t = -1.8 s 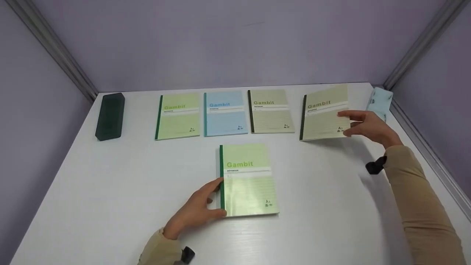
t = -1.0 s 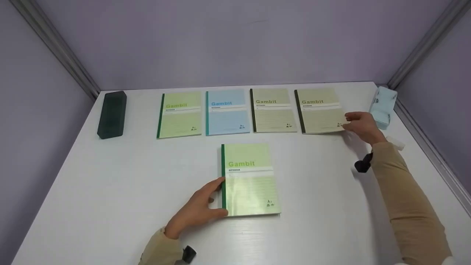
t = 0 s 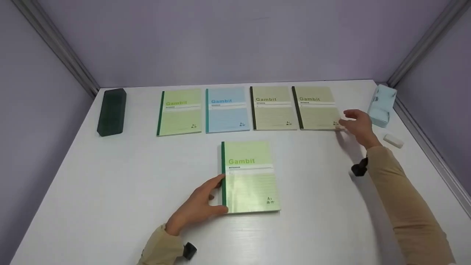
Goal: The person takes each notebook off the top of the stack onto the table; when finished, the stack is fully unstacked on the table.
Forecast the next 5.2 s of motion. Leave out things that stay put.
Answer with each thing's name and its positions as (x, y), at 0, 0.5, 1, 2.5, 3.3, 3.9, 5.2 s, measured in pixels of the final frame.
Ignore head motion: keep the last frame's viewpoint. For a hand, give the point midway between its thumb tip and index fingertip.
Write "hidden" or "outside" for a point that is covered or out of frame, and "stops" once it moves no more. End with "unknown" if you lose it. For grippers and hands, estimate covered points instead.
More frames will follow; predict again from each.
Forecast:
green Gambit notebook: (249, 176) (249, 176) (249, 177) (248, 174) (245, 180) (236, 168) (173, 174)
left hand: (227, 189) (228, 185) (228, 177) (227, 179) (225, 190) (217, 180) (155, 185)
right hand: (339, 117) (294, 157) (274, 172) stops

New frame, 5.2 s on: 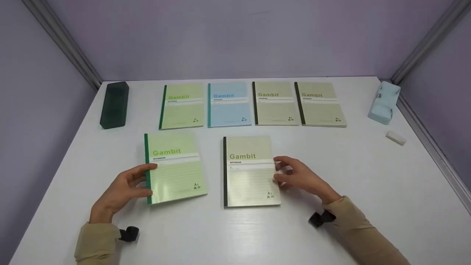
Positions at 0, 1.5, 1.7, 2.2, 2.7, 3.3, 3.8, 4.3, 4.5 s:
beige Gambit notebook: (250, 170) (250, 170) (250, 170) (250, 170) (250, 171) (250, 170) (239, 170) stops
left hand: (157, 178) (209, 167) (224, 170) (230, 173) (230, 175) (231, 176) (218, 174) (217, 170) (218, 169)
right hand: (273, 168) (272, 170) (272, 169) (272, 170) (273, 169) (272, 169) (261, 170) (261, 167) (262, 166)

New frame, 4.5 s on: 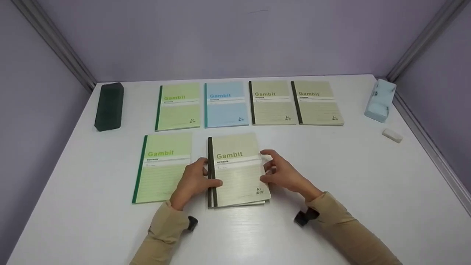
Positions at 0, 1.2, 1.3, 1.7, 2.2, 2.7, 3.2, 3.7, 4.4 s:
beige Gambit notebook: (239, 169) (241, 173) (242, 174) (247, 172) (264, 157) (285, 156) (298, 159) (294, 160) (288, 160)
right hand: (260, 166) (260, 175) (261, 175) (265, 172) (283, 161) (304, 159) (316, 160) (310, 158) (308, 158)

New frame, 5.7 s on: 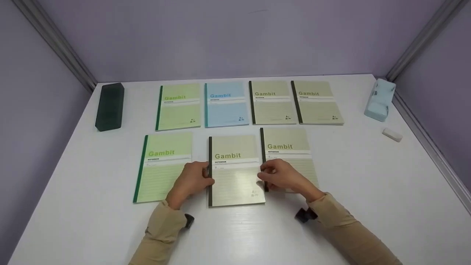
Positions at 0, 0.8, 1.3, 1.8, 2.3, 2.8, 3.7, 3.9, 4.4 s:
beige Gambit notebook: (235, 170) (237, 168) (236, 169) (236, 169) (236, 169) (245, 167) (295, 153) (312, 152) (348, 157)
right hand: (259, 172) (259, 167) (259, 169) (258, 167) (256, 169) (264, 163) (315, 152) (333, 150) (368, 155)

